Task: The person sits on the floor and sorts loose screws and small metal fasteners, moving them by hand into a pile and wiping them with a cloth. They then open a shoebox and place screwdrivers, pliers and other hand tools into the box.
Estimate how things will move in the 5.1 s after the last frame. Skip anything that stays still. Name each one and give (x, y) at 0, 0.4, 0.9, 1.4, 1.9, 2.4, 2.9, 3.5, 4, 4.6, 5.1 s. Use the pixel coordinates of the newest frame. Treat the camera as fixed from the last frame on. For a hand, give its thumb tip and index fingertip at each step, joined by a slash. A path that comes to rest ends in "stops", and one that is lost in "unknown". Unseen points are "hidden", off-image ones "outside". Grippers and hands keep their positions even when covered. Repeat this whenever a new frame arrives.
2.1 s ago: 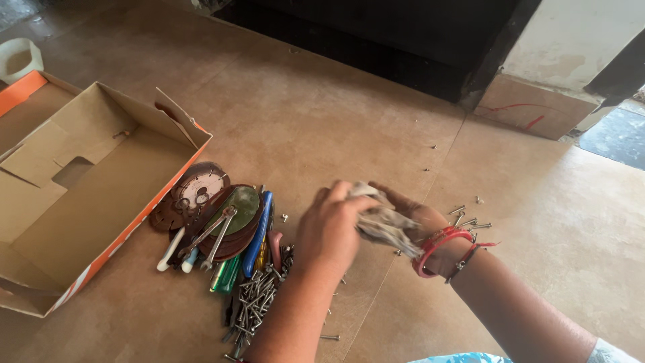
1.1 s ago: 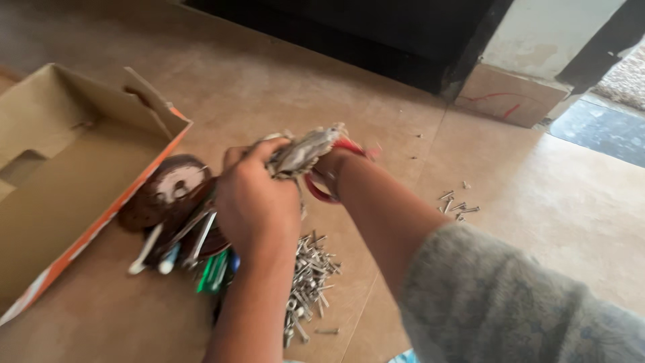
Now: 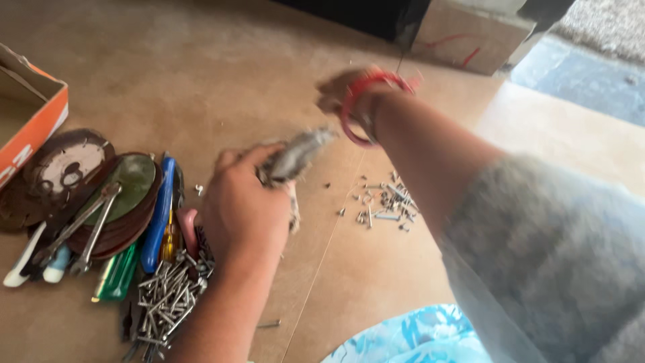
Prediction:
dirty beige cloth: (292, 161) (322, 187) (353, 211) (379, 164) (353, 187) (323, 186) (309, 176) (334, 159) (343, 155) (285, 142) (358, 159)
left hand: (292, 180)/(281, 143) (307, 200)/(309, 173) (336, 209)/(349, 190) (417, 197)/(370, 116) (341, 202)/(353, 126) (328, 160)/(304, 144) (334, 182)/(318, 156) (340, 176)/(334, 120) (331, 174)/(354, 133) (267, 165)/(254, 97) (343, 174)/(374, 141)
right hand: (317, 116)/(315, 116) (350, 172)/(348, 142) (372, 195)/(363, 155) (361, 176)/(350, 163) (370, 154)/(339, 174) (331, 208)/(329, 186) (435, 183)/(422, 175) (344, 192)/(339, 192) (348, 176)/(332, 135) (351, 157)/(338, 135) (361, 153)/(344, 142)

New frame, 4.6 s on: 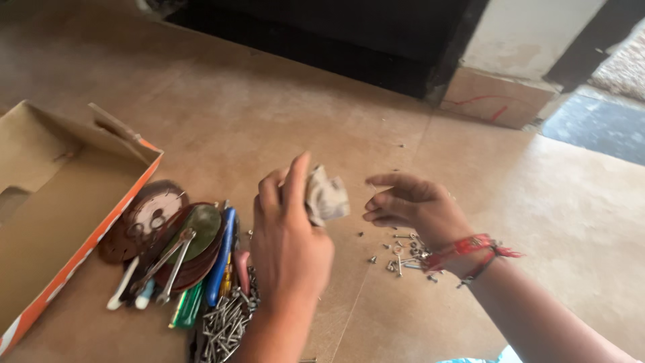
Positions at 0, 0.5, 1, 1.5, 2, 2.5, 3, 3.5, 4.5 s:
dirty beige cloth: (326, 197) (385, 214) (376, 223) (277, 192) (304, 199) (328, 207) (356, 223) (391, 230) (306, 199)
left hand: (310, 214)/(302, 163) (372, 225)/(398, 201) (369, 245)/(390, 209) (280, 208)/(273, 184) (306, 211)/(302, 188) (325, 216)/(324, 198) (369, 228)/(360, 197) (373, 236)/(383, 204) (299, 206)/(293, 184)
right hand: (380, 205)/(370, 184) (389, 202)/(375, 191) (392, 217)/(378, 165) (311, 284)/(301, 262) (437, 237)/(431, 221) (421, 237)/(424, 231) (384, 224)/(376, 186) (379, 208)/(371, 191) (334, 256)/(333, 254)

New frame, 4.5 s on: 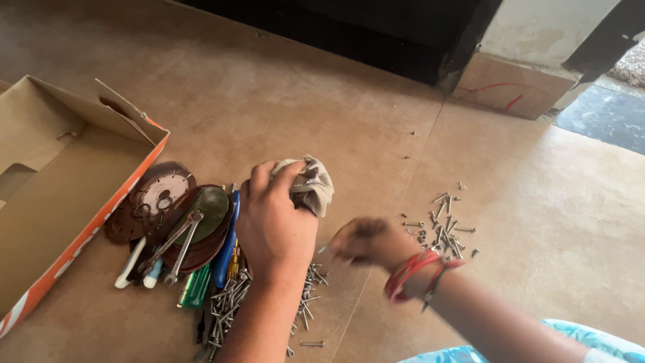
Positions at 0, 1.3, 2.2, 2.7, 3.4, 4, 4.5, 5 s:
dirty beige cloth: (311, 186) (348, 197) (387, 211) (270, 177) (282, 173) (287, 180) (336, 222) (366, 206)
long steel screw: hidden (386, 224) (330, 227) (296, 229) stops
left hand: (304, 193)/(298, 170) (349, 203)/(340, 176) (388, 243)/(380, 181) (286, 184)/(274, 165) (293, 175)/(276, 158) (298, 191)/(276, 162) (351, 245)/(334, 212) (382, 217)/(360, 201)
right hand: (339, 245)/(337, 243) (392, 207)/(391, 198) (386, 186)/(378, 187) (367, 204)/(369, 173) (311, 188)/(304, 170) (381, 217)/(370, 192) (456, 207)/(448, 203) (406, 223)/(405, 204)

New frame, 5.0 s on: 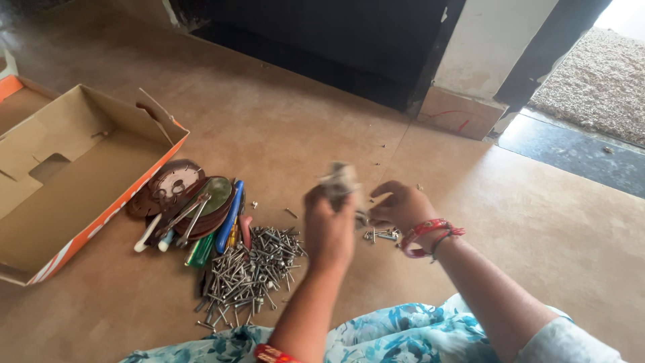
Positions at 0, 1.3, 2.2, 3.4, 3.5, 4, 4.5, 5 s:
dirty beige cloth: (343, 188) (385, 199) (382, 191) (367, 195) (347, 199) (305, 178) (313, 179) (324, 183)
long steel screw: hidden hidden hidden hidden (394, 183) (368, 233) (340, 289) (340, 289)
left hand: (353, 195)/(339, 185) (369, 209)/(378, 183) (396, 205)/(383, 199) (361, 211)/(363, 178) (345, 202)/(351, 180) (310, 187)/(300, 159) (318, 188)/(310, 162) (329, 192)/(320, 167)
right hand: (375, 211)/(375, 197) (375, 201)/(373, 181) (381, 201)/(375, 193) (385, 192)/(386, 177) (405, 181)/(409, 168) (320, 248)/(312, 237) (382, 230)/(378, 218) (370, 217)/(370, 215)

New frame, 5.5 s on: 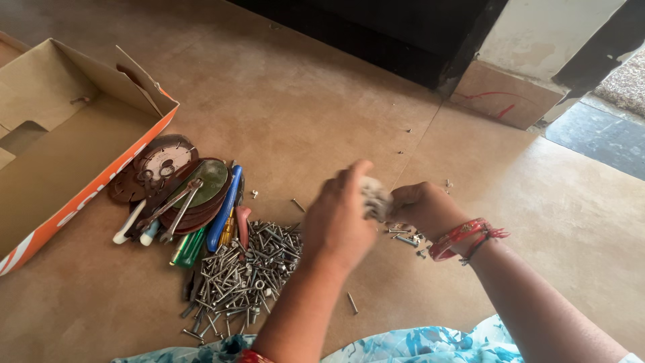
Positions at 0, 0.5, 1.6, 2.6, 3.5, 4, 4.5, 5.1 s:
dirty beige cloth: (374, 200) (329, 205) (320, 197) (310, 199) (354, 211) (384, 210) (365, 208) (285, 186)
bluish steel bolt: (406, 240) (406, 240) hidden hidden hidden hidden hidden (307, 267)
thin steel screw: hidden (402, 185) (360, 266) hidden hidden hidden hidden hidden
left hand: (370, 213)/(365, 162) (339, 193)/(325, 181) (325, 188)/(313, 175) (319, 189)/(304, 178) (365, 206)/(350, 192) (400, 208)/(393, 185) (376, 206)/(353, 184) (289, 172)/(271, 164)
right hand: (390, 216)/(385, 212) (412, 174)/(413, 182) (368, 271)/(368, 271) (364, 244)/(356, 231) (404, 243)/(410, 232) (385, 216)/(380, 212) (385, 218)/(381, 185) (321, 264)/(316, 249)

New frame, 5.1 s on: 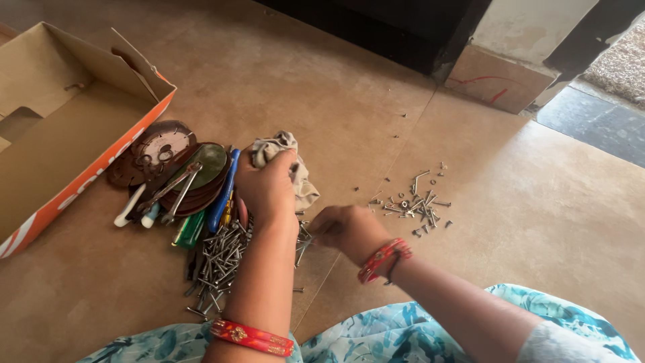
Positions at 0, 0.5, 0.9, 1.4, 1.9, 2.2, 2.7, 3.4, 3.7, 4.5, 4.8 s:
dirty beige cloth: (284, 164) (288, 165) (295, 168) (355, 188) (330, 188) (372, 180) (322, 155) (320, 153) (337, 163) (344, 169) (381, 170)
left hand: (288, 150)/(270, 142) (296, 152)/(280, 144) (304, 154)/(289, 148) (366, 180)/(351, 178) (329, 158)/(325, 159) (391, 175)/(377, 158) (325, 166)/(324, 144) (328, 164)/(315, 139) (342, 174)/(331, 148) (351, 181)/(341, 154) (397, 179)/(376, 151)
right hand: (320, 241)/(315, 227) (399, 206)/(397, 195) (397, 210)/(399, 204) (381, 189)/(379, 167) (372, 198)/(364, 178) (385, 178)/(385, 172) (371, 191)/(364, 188) (392, 210)/(385, 193) (438, 223)/(439, 210) (424, 203)/(426, 208) (394, 191)/(389, 183)

